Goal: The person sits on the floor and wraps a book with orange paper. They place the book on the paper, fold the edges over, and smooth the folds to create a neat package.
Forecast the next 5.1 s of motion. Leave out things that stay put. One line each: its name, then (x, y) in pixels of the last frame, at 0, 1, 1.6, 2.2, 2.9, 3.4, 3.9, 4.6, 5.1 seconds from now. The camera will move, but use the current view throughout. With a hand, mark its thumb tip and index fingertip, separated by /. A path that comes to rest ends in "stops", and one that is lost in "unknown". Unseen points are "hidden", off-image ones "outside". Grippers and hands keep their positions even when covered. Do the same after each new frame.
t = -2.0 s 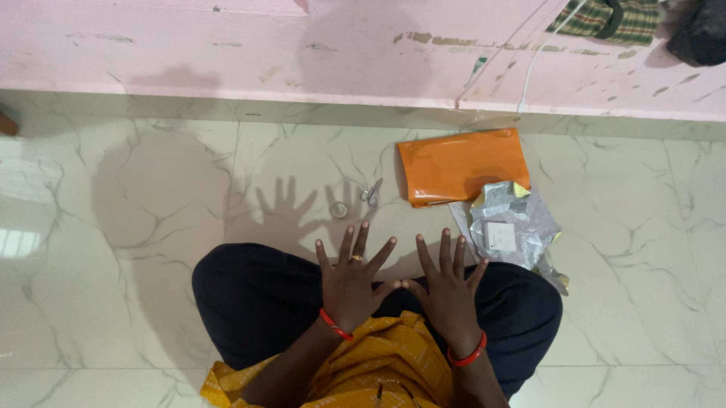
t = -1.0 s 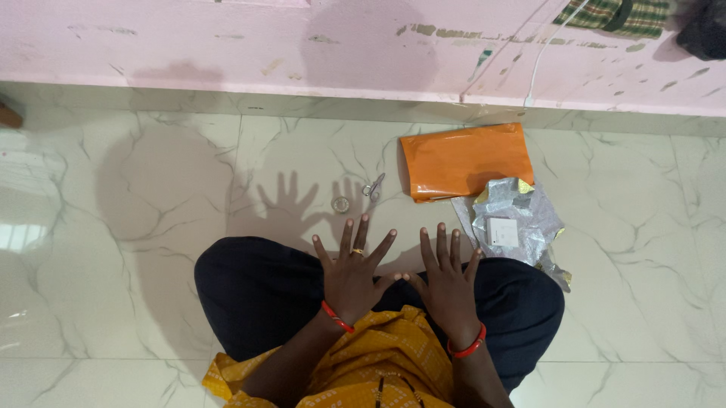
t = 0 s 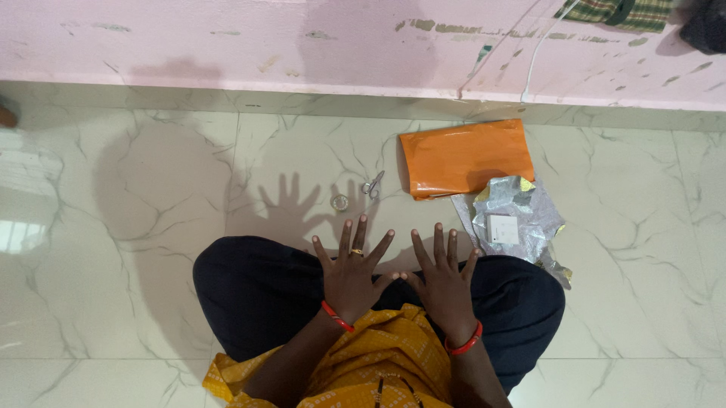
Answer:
orange wrapping paper: (466, 159) (466, 159) (466, 159) (471, 155) (414, 176) (417, 190) (389, 180) (399, 189) (425, 192)
small metal scissors: (372, 186) (372, 186) (372, 186) (335, 180) (309, 185) stops
roll of clear tape: (340, 203) (336, 205) (326, 207) hidden hidden hidden (303, 213) stops
large silver foil sheet: (463, 207) (463, 207) (463, 207) (463, 207) (463, 207) (463, 207) (463, 207) (537, 191) (531, 185)
crumpled silver and gold wrapper: (516, 226) (516, 226) (516, 226) (516, 226) (516, 226) (516, 226) (516, 226) (554, 241) (550, 235)
small white box: (504, 229) (504, 229) (504, 229) (504, 229) (504, 229) (504, 229) (504, 229) (543, 241) (538, 236)
left hand: (400, 277)/(391, 234) (346, 215)/(349, 203) (363, 221)/(362, 203) (344, 202)/(335, 181) (330, 207)/(311, 188) (322, 209)/(318, 194) (393, 221)/(401, 196) (390, 235)/(400, 203) (370, 222)/(355, 202)
right hand: (400, 275)/(414, 234) (392, 253)/(395, 233) (431, 197)/(434, 190) (448, 183)/(441, 195) (398, 211)/(396, 213) (440, 217)/(439, 212) (426, 207)/(417, 210) (459, 184)/(484, 169) (420, 205)/(433, 188)

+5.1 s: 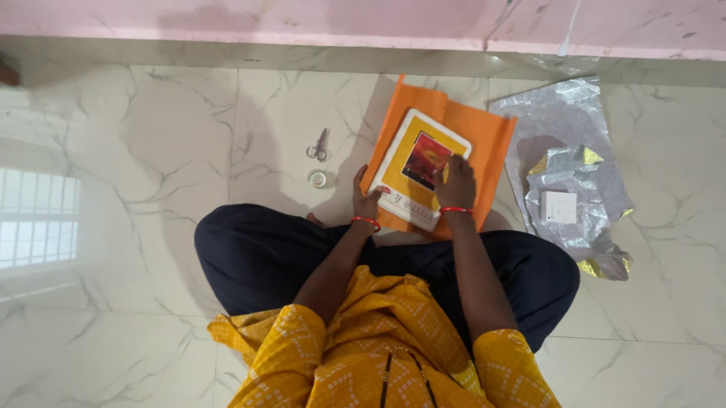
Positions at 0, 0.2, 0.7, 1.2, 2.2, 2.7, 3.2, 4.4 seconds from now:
orange wrapping paper: (440, 159) (421, 155) (420, 156) (402, 160) (410, 160) (411, 161) (422, 164) (362, 148)
notebook with red and yellow covers: (420, 169) (409, 161) (412, 166) (448, 165) (414, 162) (418, 167) (420, 172) (419, 158)
left hand: (382, 189)/(367, 169) (367, 178)/(361, 169) (363, 177)/(364, 173) (326, 170)/(325, 169) (339, 182)/(337, 180) (337, 176)/(336, 181) (356, 186)/(351, 165) (352, 132)/(350, 131)
right hand: (434, 173)/(447, 155) (403, 194)/(424, 171) (432, 175)/(430, 177) (473, 171)/(473, 181) (441, 176)/(438, 170) (433, 185)/(455, 168) (377, 215)/(396, 182) (462, 187)/(471, 167)

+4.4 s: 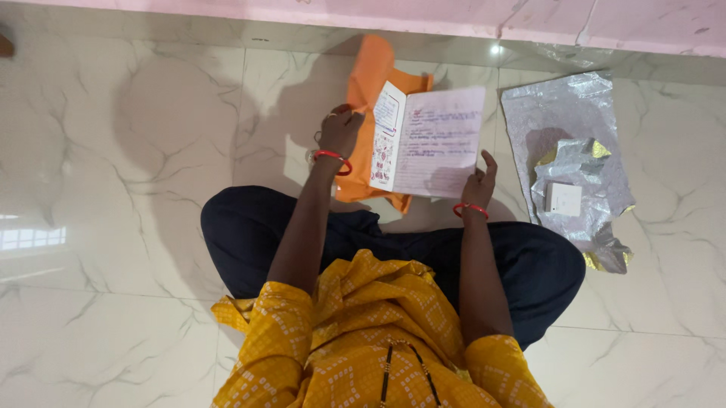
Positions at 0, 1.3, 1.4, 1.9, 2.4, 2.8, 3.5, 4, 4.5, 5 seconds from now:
orange wrapping paper: (372, 130) (404, 135) (411, 132) (406, 141) (407, 143) (422, 139) (409, 138) (405, 135) (394, 134) (389, 132)
notebook with red and yellow covers: (429, 142) (504, 118) (515, 117) (426, 157) (437, 152) (432, 150) (424, 150) (417, 146) stops
left hand: (363, 113)/(360, 112) (344, 135)/(347, 141) (348, 137)/(349, 143) (339, 143)/(331, 135) (337, 135)/(333, 127) (410, 132)/(406, 136) (372, 168)/(361, 152) (347, 161)/(346, 124) (326, 143)/(317, 113) (315, 143)/(304, 115)
right hand: (471, 173)/(480, 153) (508, 160)/(494, 150) (489, 158)/(478, 144) (451, 168)/(457, 159) (468, 167)/(473, 162) (440, 172)/(455, 160) (458, 160)/(454, 160) (409, 176)/(427, 149) (402, 182)/(439, 152) (405, 184)/(447, 153)

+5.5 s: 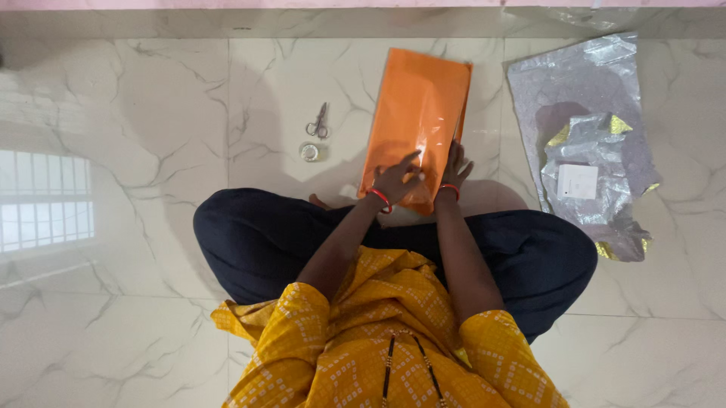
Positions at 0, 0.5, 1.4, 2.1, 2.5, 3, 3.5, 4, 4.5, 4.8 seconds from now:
orange wrapping paper: (417, 128) (420, 125) (414, 139) (387, 126) (408, 133) (425, 146) (423, 145) (419, 149) (415, 162) (414, 140)
left hand: (422, 179)/(418, 152) (423, 198)/(429, 171) (381, 168)/(364, 152) (388, 165)/(378, 160) (408, 174)/(408, 174) (408, 177)/(413, 169) (409, 149)/(405, 118) (389, 142)/(372, 114) (417, 200)/(427, 182) (399, 176)/(405, 163)
right hand: (448, 165)/(449, 135) (464, 136)/(457, 155) (458, 155)/(463, 148) (466, 154)/(492, 144) (415, 163)/(432, 144) (443, 159)/(452, 135) (428, 148)/(448, 125) (458, 140)/(487, 123) (451, 169)/(471, 135) (441, 168)/(452, 162)

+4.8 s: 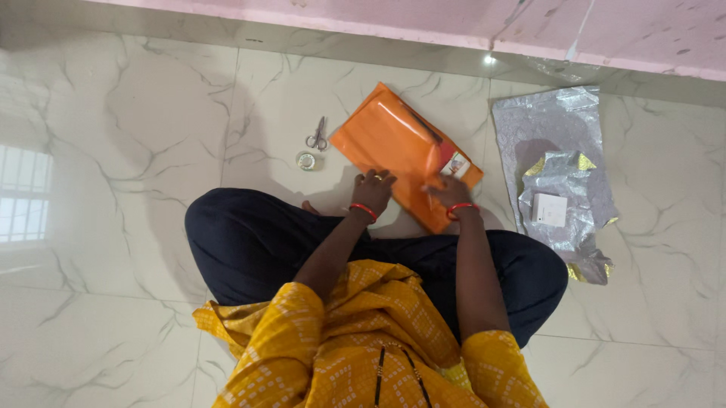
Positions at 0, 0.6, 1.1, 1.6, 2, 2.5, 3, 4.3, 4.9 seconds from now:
orange wrapping paper: (403, 156) (405, 159) (406, 158) (393, 157) (395, 162) (411, 161) (409, 160) (415, 146) (438, 156)
notebook with red and yellow covers: (453, 160) (429, 136) (440, 144) (488, 139) (557, 167) (545, 172) stops
left hand: (387, 189)/(393, 177) (387, 190)/(374, 181) (367, 167)/(363, 161) (371, 169)/(371, 168) (373, 171)/(373, 168) (384, 174)/(384, 169) (387, 174)/(357, 149) (327, 143)/(317, 122) (390, 167)/(396, 139)
right hand: (426, 185)/(436, 180) (449, 168)/(458, 154) (433, 178)/(443, 163) (505, 163)/(512, 159) (554, 180)/(566, 196) (442, 168)/(430, 169) (438, 173)/(444, 177) (420, 187)/(433, 163) (425, 191)/(428, 166)

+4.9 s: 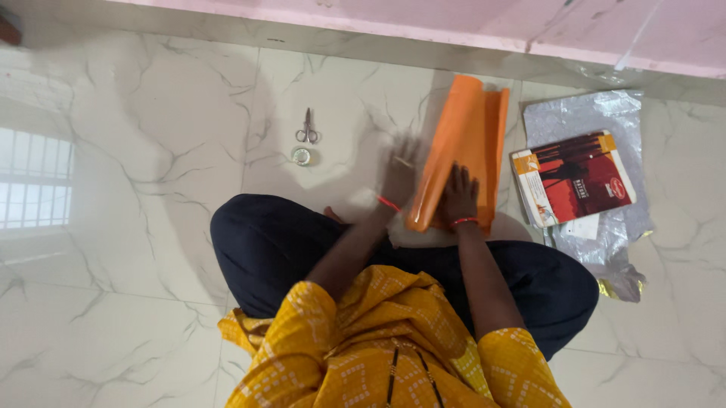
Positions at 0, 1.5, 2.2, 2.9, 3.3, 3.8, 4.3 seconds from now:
orange wrapping paper: (459, 155) (422, 148) (423, 150) (436, 157) (430, 157) (432, 160) (432, 163)
left hand: (410, 167)/(417, 139) (389, 168)/(376, 139) (363, 159)/(343, 135) (409, 189)/(401, 150) (409, 186)/(401, 148) (408, 189)/(400, 152) (398, 178)/(400, 152)
right hand: (445, 192)/(449, 166) (409, 178)/(426, 153) (469, 169)/(496, 151) (438, 149)/(452, 123) (473, 128)/(498, 102) (452, 166)/(478, 148) (402, 192)/(406, 166)

